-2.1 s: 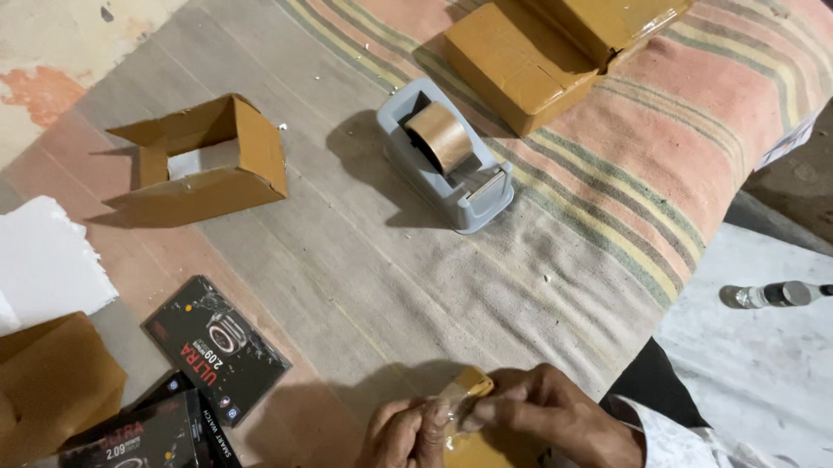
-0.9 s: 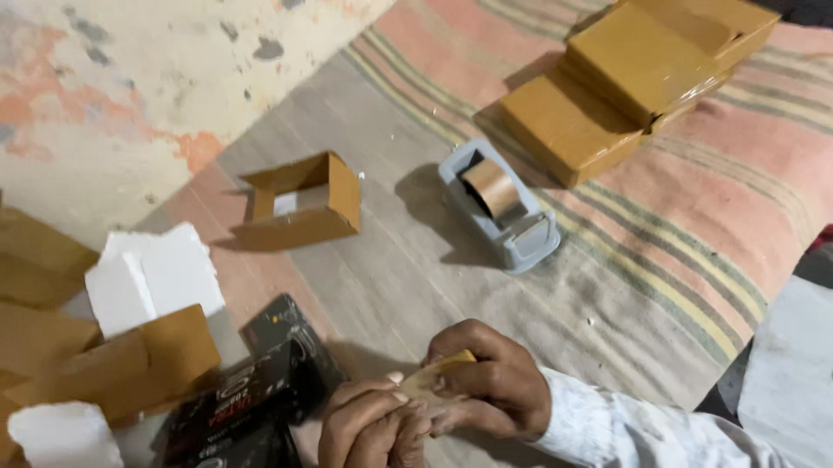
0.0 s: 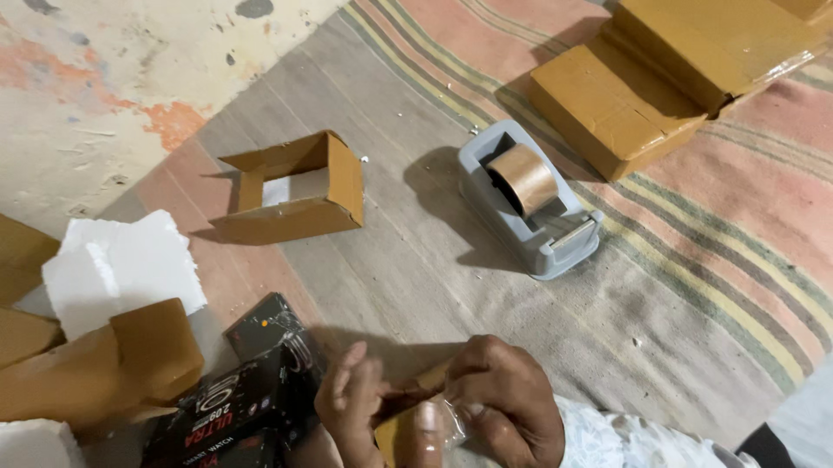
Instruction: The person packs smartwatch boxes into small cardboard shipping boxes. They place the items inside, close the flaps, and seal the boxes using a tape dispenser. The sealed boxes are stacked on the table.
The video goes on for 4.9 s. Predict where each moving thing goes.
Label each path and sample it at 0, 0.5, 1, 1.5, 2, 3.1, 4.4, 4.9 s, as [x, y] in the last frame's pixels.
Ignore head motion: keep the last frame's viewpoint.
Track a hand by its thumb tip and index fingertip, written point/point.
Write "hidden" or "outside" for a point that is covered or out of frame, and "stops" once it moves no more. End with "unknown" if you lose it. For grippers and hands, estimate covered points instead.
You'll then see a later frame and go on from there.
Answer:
flat brown cardboard box: [414, 419] [430, 391] [370, 356] [426, 341] [425, 340] [426, 345] [420, 325] [409, 327]
left hand: [419, 400]/[380, 372] [442, 420]/[417, 358] [301, 382]/[312, 368] [371, 332]/[357, 332] [410, 322]/[376, 313] [405, 334]/[379, 323] [407, 324]/[366, 305] [381, 327]/[356, 310]
right hand: [474, 401]/[461, 390] [479, 412]/[457, 392] [440, 316]/[441, 290] [459, 269]/[456, 272] [428, 311]/[444, 267] [433, 295]/[443, 276] [433, 295]/[443, 256] [420, 298]/[432, 267]

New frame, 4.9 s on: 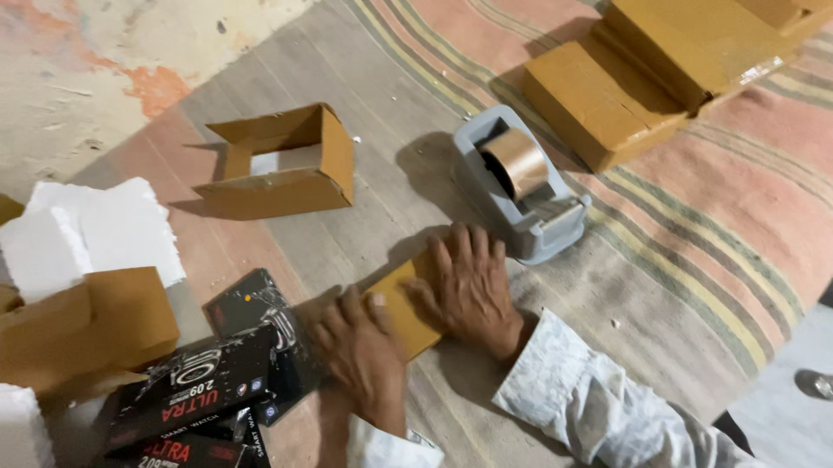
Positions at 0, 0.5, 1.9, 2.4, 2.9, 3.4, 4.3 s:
flat brown cardboard box: [406, 306] [405, 308] [417, 322] [411, 325] [395, 337] [609, 29] [617, 96]
left hand: [377, 306]/[353, 288] [378, 308]/[359, 291] [389, 307]/[367, 309] [372, 320]/[350, 302] [351, 322]/[329, 292] [372, 324]/[374, 313] [369, 318]/[376, 324]
right hand: [420, 276]/[434, 246] [415, 284]/[416, 250] [430, 288]/[427, 264] [466, 367]/[411, 281] [455, 376]/[399, 295] [581, 125]/[652, 46] [387, 319]/[372, 295]

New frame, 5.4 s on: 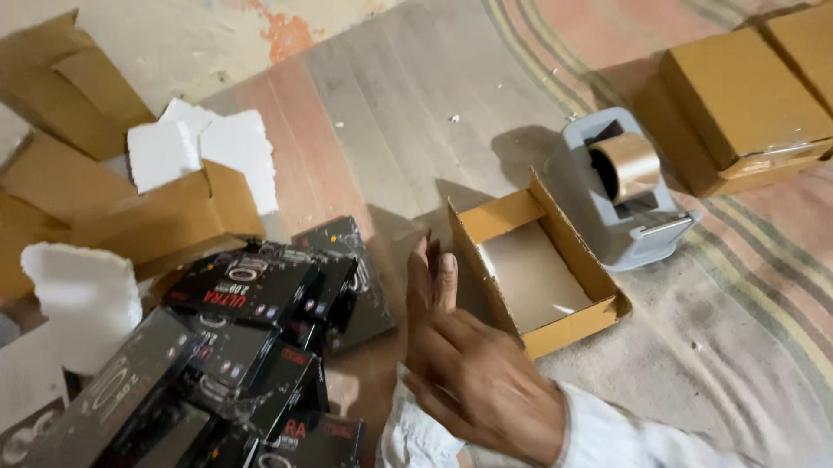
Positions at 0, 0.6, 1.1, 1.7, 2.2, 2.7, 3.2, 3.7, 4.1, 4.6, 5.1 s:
foam-lined cardboard shipping box: [536, 270] [507, 272] [550, 326] [592, 334] [592, 334] [592, 334] [607, 393] [579, 434] stops
black smartwatch box lid: hidden hidden [490, 198] [542, 245] [563, 241] [482, 112] [438, 197] stops
white smartwatch tray: hidden hidden [473, 237] [436, 287] [440, 251] [448, 268] [437, 270] [463, 297] [474, 309] [452, 277] [461, 305]
smartwatch body: hidden hidden hidden hidden [396, 273] [396, 273] [396, 273] [420, 261] [428, 265] [421, 263] [416, 262]
white charging cable: hidden hidden hidden hidden [362, 291] [362, 291] [362, 291] [362, 291] [362, 291] [351, 292] [426, 231]
left hand: [444, 263]/[421, 243] [439, 267]/[415, 239] [499, 304]/[467, 255] [484, 296]/[467, 243] [488, 305]/[488, 282] [517, 332]/[514, 332] [490, 319]/[502, 290] [444, 309]/[418, 286] [447, 314]/[430, 286] [443, 313]/[426, 287] [444, 317]/[426, 292]
right hand: [412, 386]/[420, 337] [322, 362]/[333, 275] [624, 270]/[549, 253] [685, 324]/[610, 277] [701, 322]/[626, 268] [577, 136]/[569, 124] [507, 285]/[519, 276] [513, 286]/[521, 290] [456, 274]/[433, 249] [369, 320]/[371, 288] [431, 258]/[443, 251]

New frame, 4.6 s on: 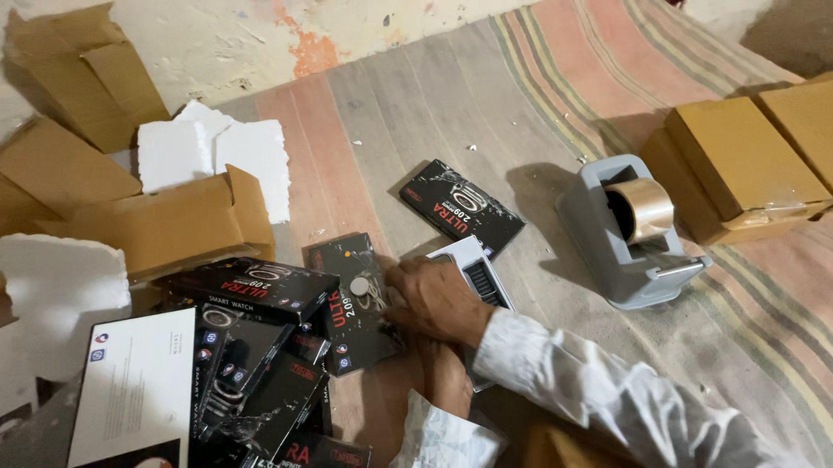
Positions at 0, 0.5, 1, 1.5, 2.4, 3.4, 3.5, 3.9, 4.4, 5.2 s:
white smartwatch tray: [469, 286] [476, 314] [473, 311] [471, 304] [490, 323] [506, 324] [507, 322] [511, 319] [514, 320] [473, 311]
smartwatch body: [449, 268] [438, 267] [436, 268] [433, 266] [460, 271] [482, 254] [483, 256] [497, 244] [492, 261] [437, 269]
white charging cable: [368, 291] [451, 238] [500, 316] [464, 330] [477, 349] [490, 347] [491, 346] [492, 344] [495, 347] [462, 341]
left hand: [458, 321]/[440, 294] [461, 325]/[441, 299] [456, 320]/[443, 298] [444, 311]/[443, 304] [466, 319]/[462, 298] [483, 316]/[482, 309] [482, 317]/[480, 304] [486, 316]/[489, 304] [489, 315]/[485, 298] [450, 312]/[442, 299]
right hand: [391, 320]/[395, 288] [462, 263]/[471, 258] [517, 329]/[523, 330] [505, 301]/[502, 303] [478, 292]/[470, 252] [488, 253]/[486, 250] [487, 255]/[486, 254] [511, 249]/[503, 227] [503, 257]/[487, 241] [489, 261]/[507, 208]

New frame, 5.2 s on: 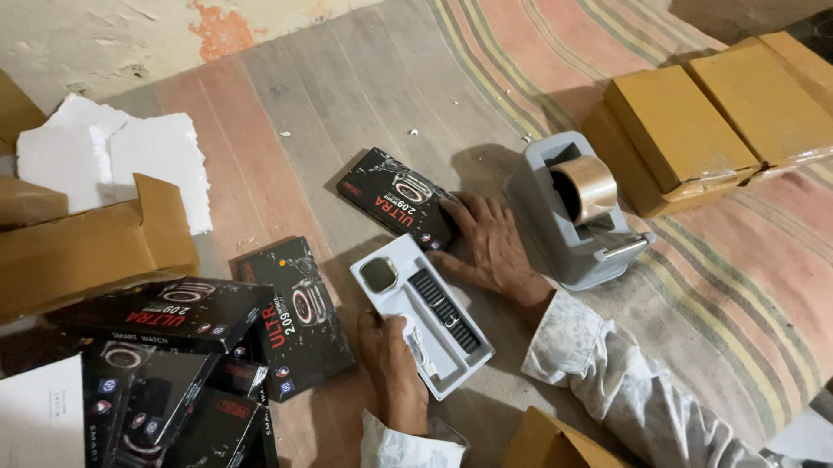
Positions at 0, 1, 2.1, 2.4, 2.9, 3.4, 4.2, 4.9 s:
foam-lined cardboard shipping box: [557, 445] [557, 445] [557, 445] [557, 445] [557, 445] [557, 445] [557, 445] [488, 420]
black smartwatch box lid: [401, 198] [416, 192] [397, 278] [403, 267] [417, 242] [420, 254] [448, 223] [462, 214]
white smartwatch tray: [423, 315] [423, 313] [433, 345] [430, 325] [414, 322] hidden hidden hidden
left hand: [398, 319]/[389, 304] [397, 314]/[385, 296] [375, 279]/[368, 265] [364, 289]/[375, 262] [391, 280]/[382, 266] [369, 273]/[361, 263] [432, 289]/[433, 298] [424, 375]/[436, 354]
right hand: [436, 259]/[449, 200] [427, 251]/[426, 205] [424, 292]/[424, 250] [435, 261]/[421, 240] [432, 279]/[453, 213] [468, 229]/[470, 204] [457, 231]/[452, 221] [471, 215]/[470, 209]

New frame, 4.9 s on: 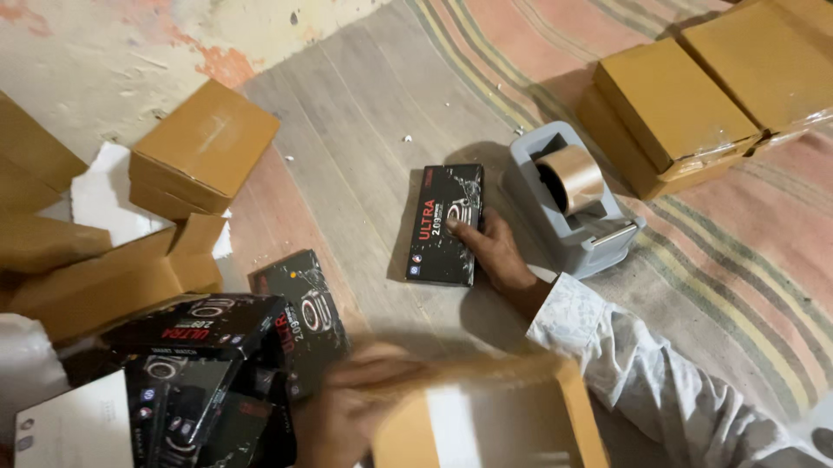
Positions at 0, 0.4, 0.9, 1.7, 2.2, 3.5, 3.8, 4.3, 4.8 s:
foam-lined cardboard shipping box: [488, 423] [416, 291] [426, 287] [406, 305] [404, 307] [413, 320] [412, 301] [432, 257] [418, 250]
black smartwatch box lid: [445, 224] [450, 196] [450, 196] [440, 216] [523, 300] [403, 314] [406, 297] [430, 262] [412, 245]
left hand: [412, 384]/[421, 363] [367, 328]/[368, 331] [350, 344]/[350, 291] [449, 389]/[442, 350] [448, 383]/[445, 369] [389, 347]/[349, 324] [365, 350]/[343, 309] [381, 347]/[382, 323] [411, 306]/[375, 258]
right hand: [455, 223]/[457, 216] [473, 252]/[485, 206] [495, 256]/[461, 223] [442, 226]/[463, 198] [521, 216]/[496, 217] [423, 303]/[426, 292] [443, 404]/[414, 363] [533, 232]/[527, 223] [410, 285]/[406, 271]

